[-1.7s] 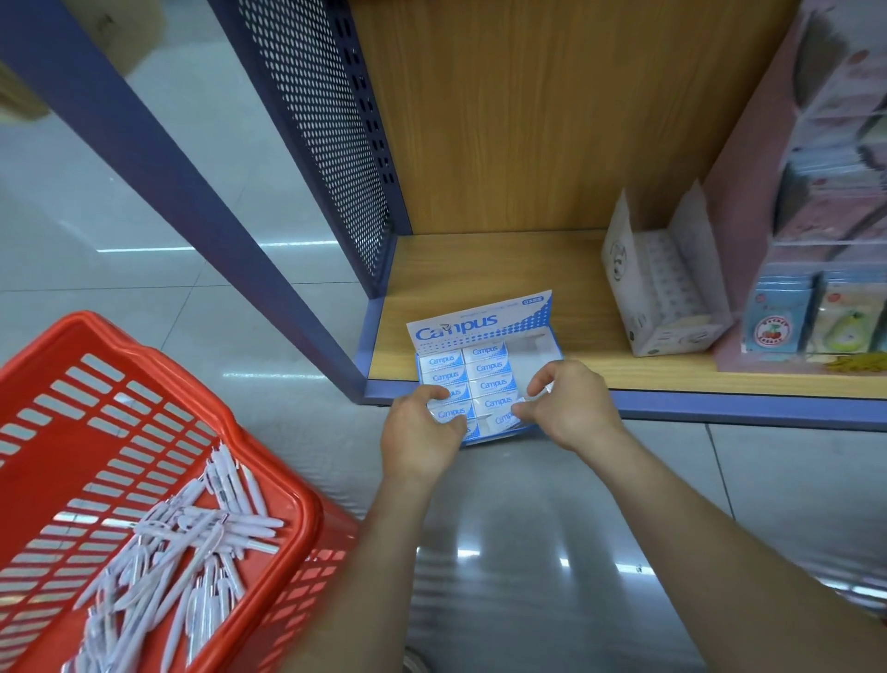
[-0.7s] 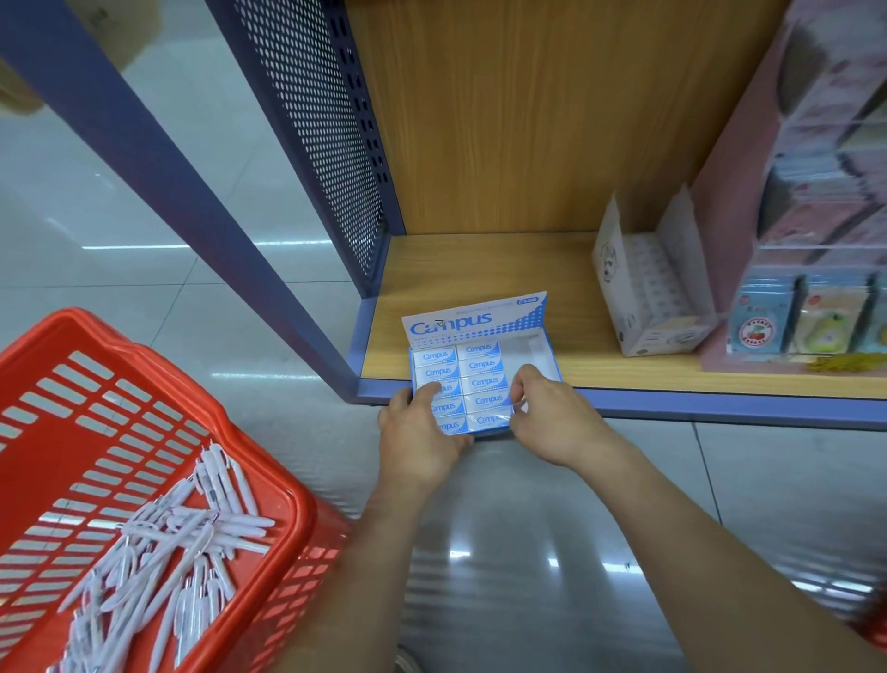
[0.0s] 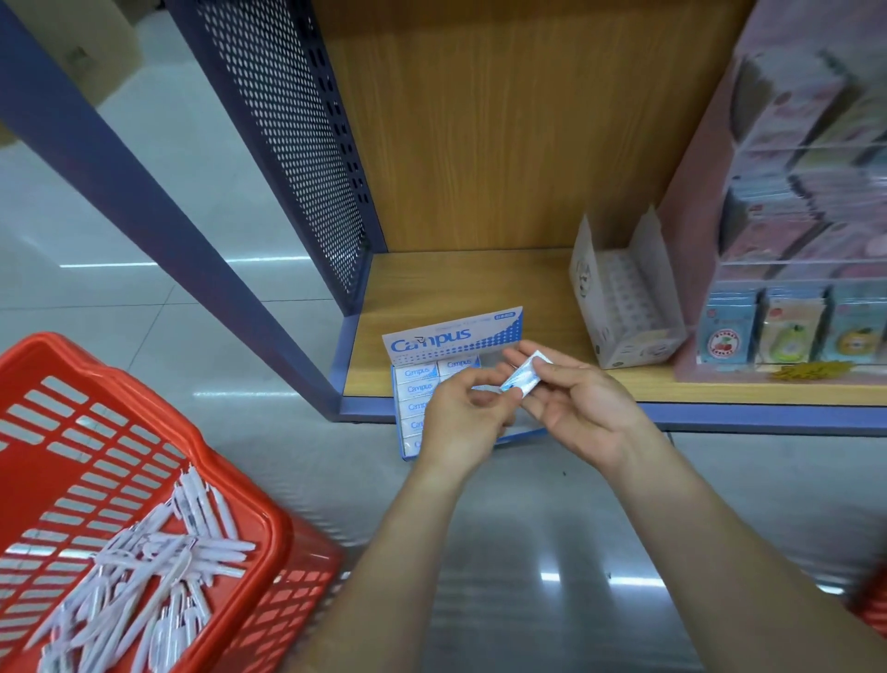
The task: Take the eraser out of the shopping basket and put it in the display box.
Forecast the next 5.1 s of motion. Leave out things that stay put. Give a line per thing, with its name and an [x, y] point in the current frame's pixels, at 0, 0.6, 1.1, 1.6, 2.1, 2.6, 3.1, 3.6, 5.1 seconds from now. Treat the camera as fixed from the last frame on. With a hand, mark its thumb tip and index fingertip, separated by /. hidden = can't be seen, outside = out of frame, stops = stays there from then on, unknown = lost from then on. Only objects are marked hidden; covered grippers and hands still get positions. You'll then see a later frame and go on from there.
blue and white Campus display box: [457, 380] [457, 380] [457, 380] [463, 380] [449, 410] [452, 407] [454, 372] [426, 370] [426, 370]
Campus eraser: [527, 375] [511, 371] [505, 366] [508, 370] [492, 383] [491, 379] [488, 346] stops
left hand: [521, 389]/[512, 382] [498, 365]/[503, 371] [498, 374]/[495, 358] [428, 390]/[433, 357] [379, 434]/[380, 382] [392, 425]/[387, 382] [415, 394]/[410, 350] [720, 363]/[774, 363] outside
right hand: [529, 364]/[513, 345] [516, 380]/[519, 372] [519, 375]/[525, 351] [520, 378]/[522, 356] [509, 384]/[509, 366] [497, 388]/[493, 361] [506, 367]/[501, 329] [789, 410]/[743, 405] outside

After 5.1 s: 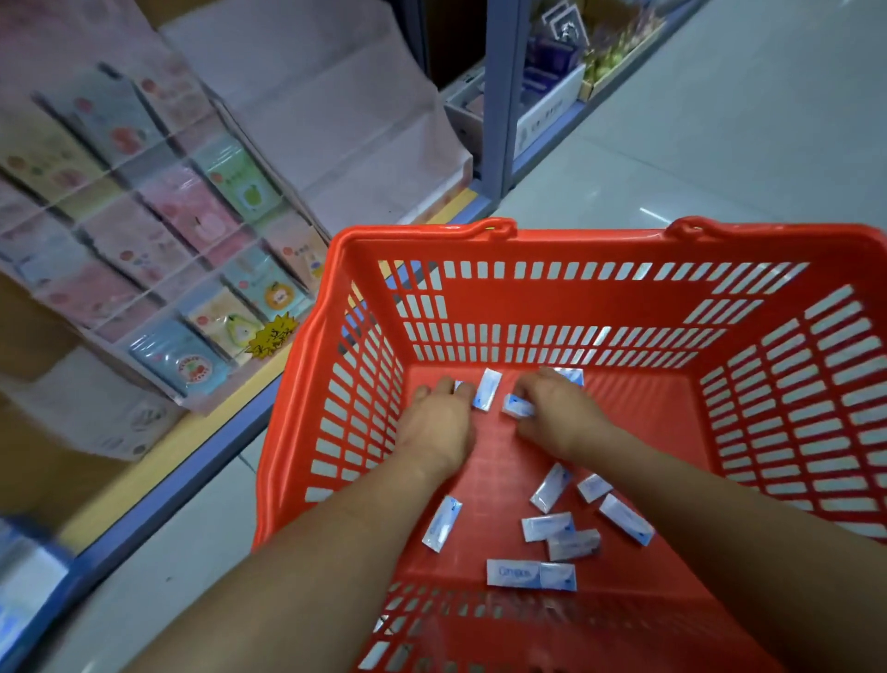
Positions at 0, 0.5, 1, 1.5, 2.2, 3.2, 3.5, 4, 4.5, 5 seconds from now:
Campus eraser: [486, 389] [486, 389] [513, 394] [504, 401] [519, 361] [8, 268] outside outside outside outside
Campus eraser: [459, 387] [496, 428] [493, 437] hidden hidden outside outside outside outside outside
Campus eraser: [518, 407] [565, 401] [546, 396] [578, 434] [570, 408] [194, 251] [88, 326] outside [5, 623] [36, 606]
Campus eraser: [568, 376] [558, 370] [548, 363] [563, 390] [559, 359] [83, 130] outside outside outside [28, 517]
left hand: [465, 422]/[471, 381] [493, 433]/[489, 397] [506, 423]/[506, 403] [501, 406]/[511, 357] [540, 368]/[514, 371] outside outside outside outside outside
right hand: [524, 418]/[520, 400] [562, 418]/[552, 387] [534, 378]/[524, 384] [543, 405]/[537, 401] [520, 353]/[516, 386] [45, 244]/[58, 227] outside outside outside [17, 553]/[19, 552]

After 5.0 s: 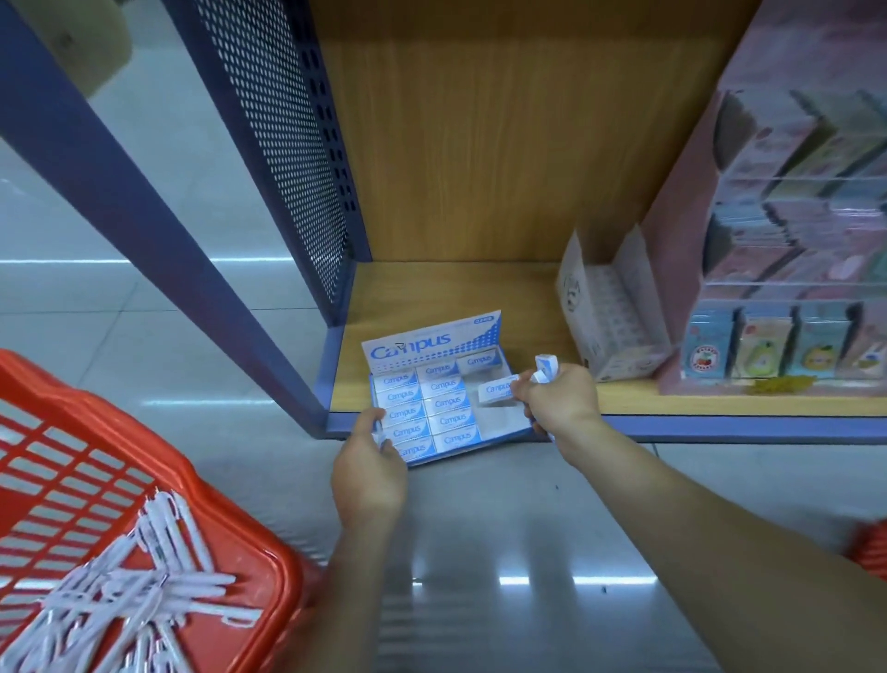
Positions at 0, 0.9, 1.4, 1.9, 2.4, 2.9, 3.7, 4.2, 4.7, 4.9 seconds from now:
Campus eraser: [499, 390] [477, 385] stops
Campus eraser: [378, 436] [414, 409] [434, 394] [473, 389] [485, 409] [480, 398] [479, 399] hidden hidden hidden
Campus eraser: hidden hidden hidden hidden hidden hidden [534, 396] [510, 401] [486, 394] [492, 393]
Campus eraser: [550, 443] [538, 439] [532, 422] [530, 438] [542, 438] [556, 426] [545, 433] [533, 413] [547, 403] [543, 419]
Campus eraser: [546, 368] [529, 377] [524, 369] [520, 380] [522, 384] [553, 374] [548, 385] [549, 378] [558, 369] [545, 379]
left hand: [380, 442]/[380, 410] [463, 391]/[454, 379] [445, 372]/[454, 370] [462, 364]/[476, 362] [486, 414]/[491, 384] [477, 405]/[463, 384] [476, 406]/[464, 388] [523, 404]/[503, 369] [497, 409]/[475, 378] [493, 414]/[476, 388]
right hand: [514, 382]/[520, 384] [505, 393]/[498, 383] [485, 380]/[490, 385] [480, 403]/[481, 393] [483, 395]/[483, 404] [519, 391]/[521, 391] [518, 412]/[512, 387] [507, 380]/[510, 376] [515, 366]/[521, 376] [501, 390]/[516, 387]

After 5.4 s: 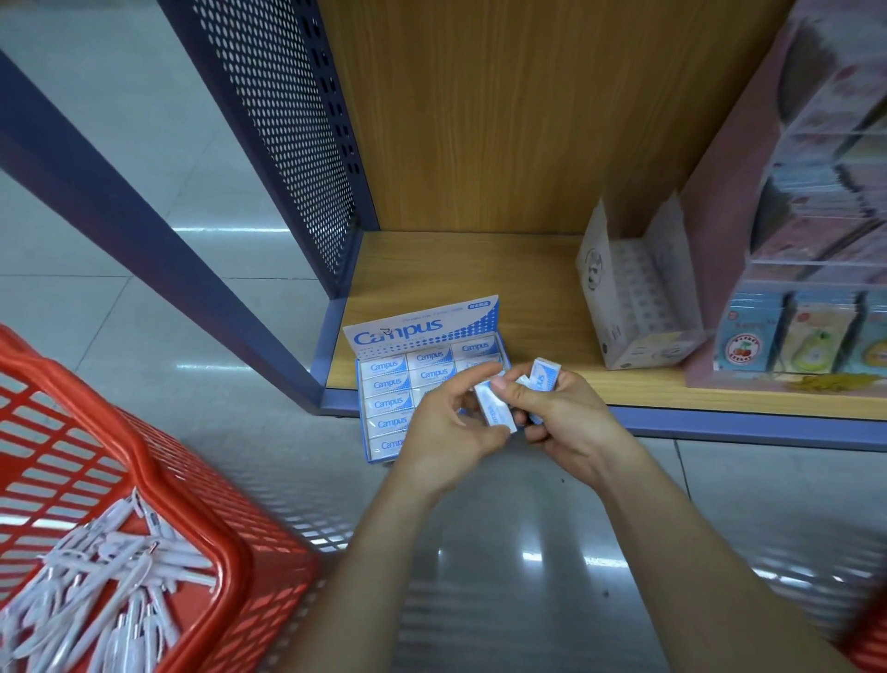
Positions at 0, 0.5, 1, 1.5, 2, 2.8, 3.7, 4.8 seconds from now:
Campus eraser: [534, 413] [532, 388] [558, 394] [537, 391] [513, 389] [499, 377] [492, 421] [491, 426]
Campus eraser: [543, 375] [551, 375] [572, 364] [562, 370] [551, 367] [552, 358] [522, 393] [516, 382]
left hand: [504, 429]/[504, 366] [496, 416]/[494, 380] [486, 409]/[478, 382] [491, 409]/[480, 387] [490, 390]/[502, 357] [490, 394]/[484, 367] [476, 417]/[481, 398] [487, 369]/[494, 352]
right hand: [487, 381]/[502, 383] [501, 404]/[510, 389] [539, 375]/[531, 369] [532, 375]/[526, 375] [515, 376]/[507, 375] [515, 366]/[514, 369] [507, 399]/[511, 399] [510, 398]/[508, 383]

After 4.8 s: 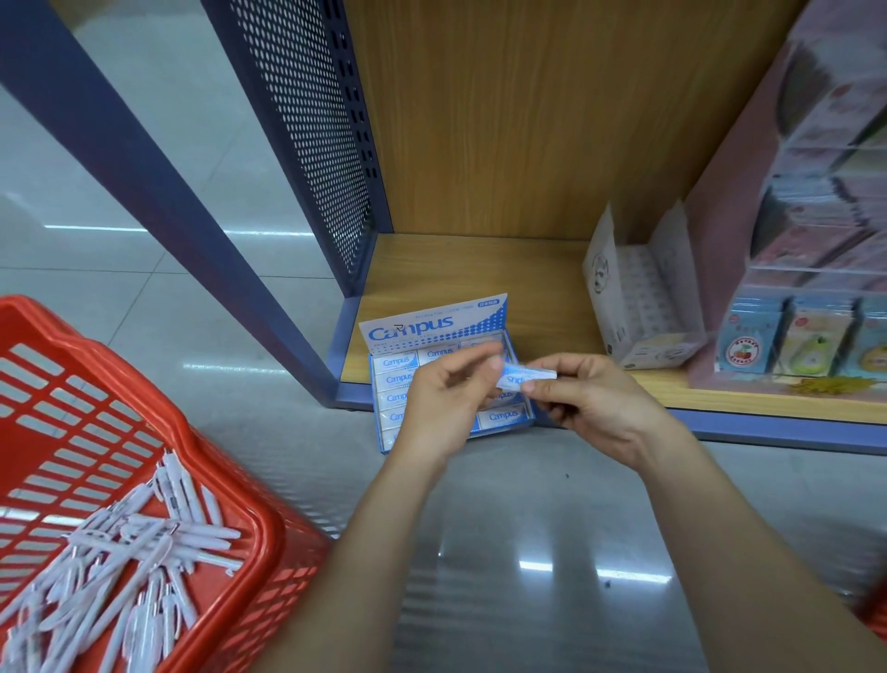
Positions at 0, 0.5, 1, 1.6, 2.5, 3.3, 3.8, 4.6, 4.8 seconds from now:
Campus eraser: [525, 376] [520, 358] [505, 358] [499, 356] [419, 372] [399, 354] stops
left hand: [497, 363]/[505, 348] [504, 372]/[504, 365] [491, 368]/[486, 347] [460, 342]/[466, 339] [400, 365]/[390, 370] [377, 386]/[388, 365] [631, 284]/[671, 278] outside outside
right hand: [518, 392]/[517, 378] [519, 363]/[513, 361] [523, 358]/[512, 337] [506, 342]/[482, 352] [429, 385]/[436, 368] [429, 359]/[427, 344] [653, 317]/[652, 328] outside outside

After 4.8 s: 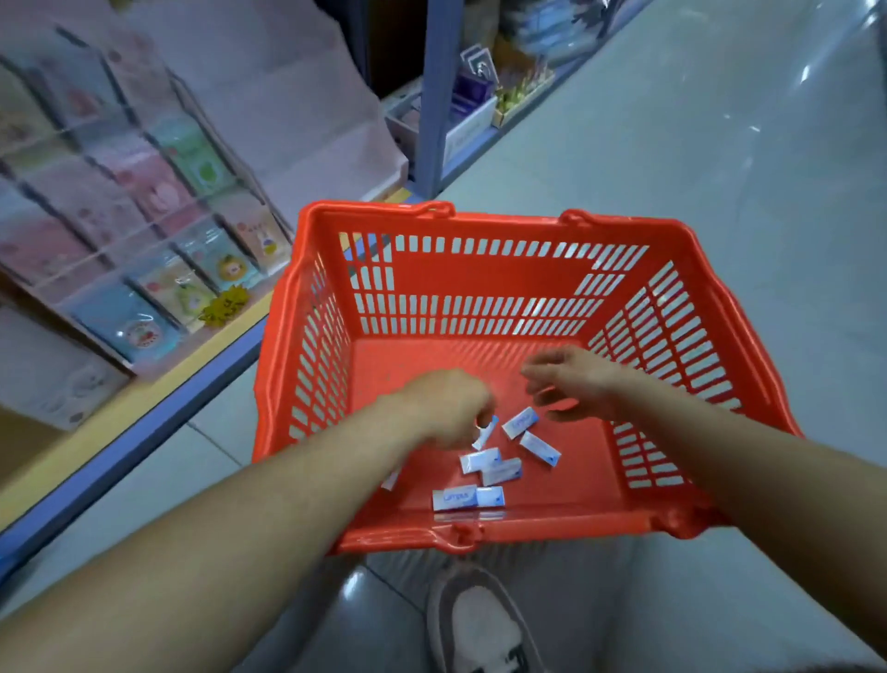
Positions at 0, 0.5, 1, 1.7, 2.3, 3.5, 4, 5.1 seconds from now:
bunch of Campus erasers: hidden [518, 425] [516, 385] [496, 356] [523, 367] [178, 178] outside outside
Campus eraser: [502, 472] [502, 472] [502, 472] [502, 472] [502, 472] [56, 191] outside outside
left hand: [474, 428]/[486, 418] [488, 487]/[491, 438] [452, 410]/[457, 376] [503, 357]/[498, 350] [492, 468]/[505, 461] [1, 155]/[58, 210] outside outside
right hand: [518, 375]/[519, 378] [522, 454]/[508, 406] [510, 402]/[516, 384] [487, 326]/[471, 351] [513, 369]/[512, 370] [91, 145]/[111, 167] outside outside

